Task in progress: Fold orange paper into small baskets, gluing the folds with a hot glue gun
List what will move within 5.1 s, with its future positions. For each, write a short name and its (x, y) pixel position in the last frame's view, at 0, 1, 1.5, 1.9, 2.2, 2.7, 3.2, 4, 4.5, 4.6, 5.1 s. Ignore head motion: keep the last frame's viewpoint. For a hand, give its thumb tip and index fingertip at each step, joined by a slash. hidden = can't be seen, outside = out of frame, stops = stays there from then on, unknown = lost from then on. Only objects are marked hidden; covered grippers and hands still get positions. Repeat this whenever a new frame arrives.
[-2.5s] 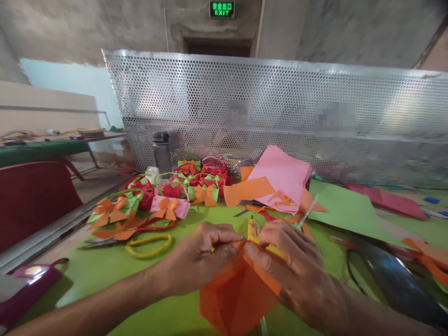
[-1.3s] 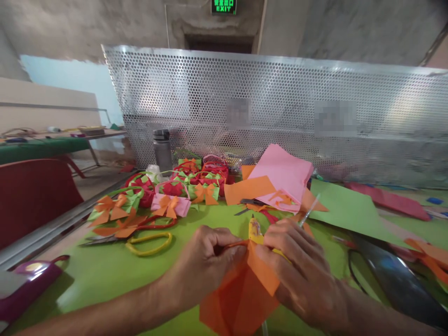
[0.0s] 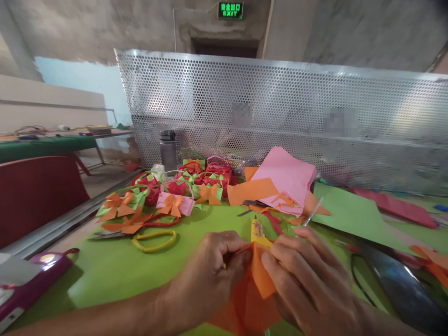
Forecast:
folded orange paper basket: (252, 289) (259, 285) (259, 289) (258, 289) (257, 284) (257, 274) (259, 261) (255, 264) (257, 249) (255, 248) (255, 255)
left hand: (253, 251)/(244, 278) (254, 288)/(283, 261) (258, 267)/(277, 267) (254, 266)/(268, 272) (252, 267)/(266, 273) (248, 256)/(258, 274) (242, 249)/(261, 246) (240, 237)/(258, 239) (244, 235)/(246, 237) (246, 239)/(248, 242) (243, 236)/(246, 244)
right hand: (280, 268)/(263, 262) (281, 271)/(262, 258) (279, 269)/(260, 251) (279, 272)/(260, 258) (277, 277)/(260, 259) (279, 267)/(261, 245) (274, 306)/(265, 241) (261, 244)/(259, 248) (269, 235)/(261, 237) (267, 237)/(260, 240) (266, 240)/(261, 248)

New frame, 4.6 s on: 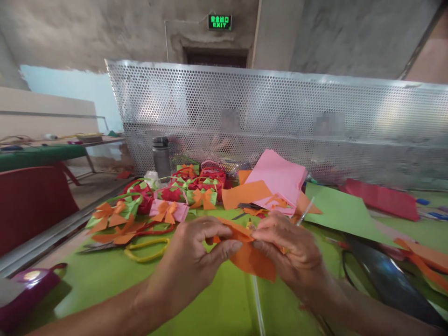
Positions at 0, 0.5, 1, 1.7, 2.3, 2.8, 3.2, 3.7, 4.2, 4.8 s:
folded orange paper basket: (246, 250) (247, 256) (246, 252) (243, 250) (245, 259) stops
left hand: (238, 241)/(240, 244) (235, 239)/(238, 246) (234, 243)/(235, 242) (238, 246)/(240, 244) (242, 254)/(235, 248) (242, 250)/(233, 243) (241, 247)/(231, 239) (242, 246)/(234, 254) (240, 255)/(235, 251) (242, 269)/(241, 255)
right hand: (258, 239)/(251, 242) (257, 241)/(253, 249) (255, 243)/(250, 248) (256, 245)/(249, 252) (247, 255)/(251, 253) (251, 248)/(248, 251) (256, 247)/(253, 260) (257, 250)/(252, 262) (260, 253)/(253, 266) (262, 252)/(254, 265)

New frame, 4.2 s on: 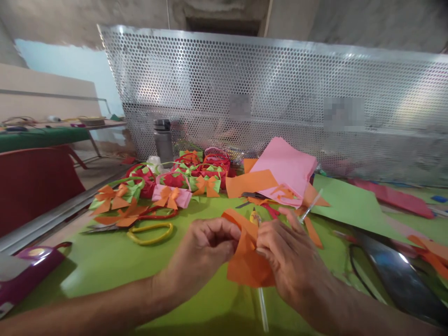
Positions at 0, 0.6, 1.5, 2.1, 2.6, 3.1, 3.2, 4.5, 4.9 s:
folded orange paper basket: (247, 250) (249, 248) (246, 253) (248, 254) (247, 252) (249, 253) (249, 253) (249, 257) (251, 260)
left hand: (245, 246)/(239, 242) (246, 260)/(246, 246) (248, 241)/(242, 249) (253, 248)/(243, 258) (255, 248)/(246, 262) (253, 252)/(251, 261) (252, 253)/(250, 260) (242, 244)/(251, 248) (246, 248)/(255, 253)
right hand: (266, 244)/(258, 257) (268, 244)/(260, 257) (257, 249)/(257, 264) (258, 246)/(264, 263) (256, 253)/(251, 259) (256, 256)/(247, 265) (257, 258)/(248, 269) (261, 253)/(255, 262) (265, 256)/(256, 259)

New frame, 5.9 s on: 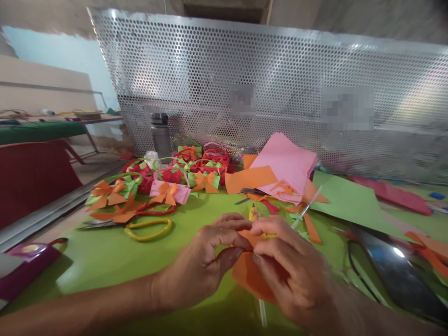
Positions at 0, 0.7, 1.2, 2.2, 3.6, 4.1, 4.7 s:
folded orange paper basket: (249, 261) (252, 260) (252, 254) (251, 253) (250, 252) (249, 252) (248, 240)
left hand: (244, 248)/(255, 258) (249, 257)/(260, 260) (238, 243)/(253, 250) (239, 241)/(251, 255) (241, 239)/(248, 248) (240, 236)/(244, 249) (239, 234)/(246, 228)
right hand: (263, 255)/(254, 261) (261, 251)/(247, 255) (257, 245)/(255, 250) (261, 244)/(251, 254) (258, 242)/(253, 252) (263, 244)/(251, 250) (263, 228)/(254, 234)

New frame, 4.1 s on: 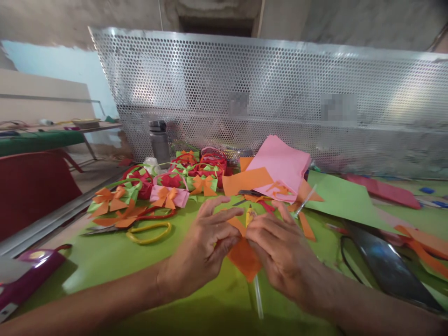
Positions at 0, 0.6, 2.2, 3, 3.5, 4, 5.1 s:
folded orange paper basket: (244, 248) (243, 238) (233, 221) (225, 209) stops
yellow hot glue gun: (251, 218) (251, 218) (289, 201) (291, 225) (292, 243) (287, 242) (301, 215)
left hand: (235, 234)/(239, 246) (235, 232)/(241, 226) (222, 225)/(228, 209) (218, 234)/(231, 219) (221, 241)/(238, 220) (222, 240)/(240, 220) (224, 238)/(232, 227)
right hand: (257, 240)/(246, 247) (256, 226)/(248, 232) (287, 221)/(285, 228) unknown

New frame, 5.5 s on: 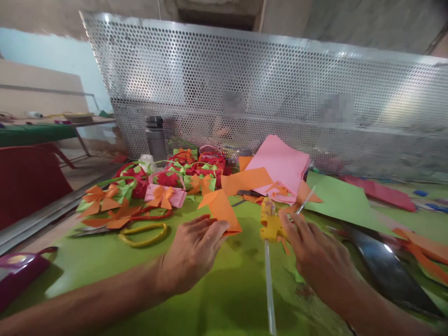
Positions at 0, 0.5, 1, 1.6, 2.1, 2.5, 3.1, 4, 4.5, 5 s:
folded orange paper basket: (221, 211) (227, 213) (230, 225) (236, 235) (237, 237) (239, 236) (239, 231) (240, 233) (246, 256) (244, 247)
yellow hot glue gun: (272, 227) (270, 239) hidden hidden hidden hidden hidden hidden hidden hidden
left hand: (225, 233)/(230, 230) (225, 233)/(229, 234) (229, 237)/(234, 245) (234, 243)/(237, 257) (233, 243)/(239, 254) (234, 245)/(240, 258) (232, 242)/(238, 256) (234, 240)/(242, 250) (214, 192)/(222, 187) (220, 207)/(227, 208)
right hand: (309, 244)/(280, 214) (269, 249)/(265, 226) (243, 237)/(240, 242) (249, 242)/(243, 250) (249, 242)/(244, 250) (249, 245)/(244, 254) (251, 243)/(243, 249) (250, 241)/(243, 249) (256, 208)/(260, 226) (257, 205)/(256, 216)

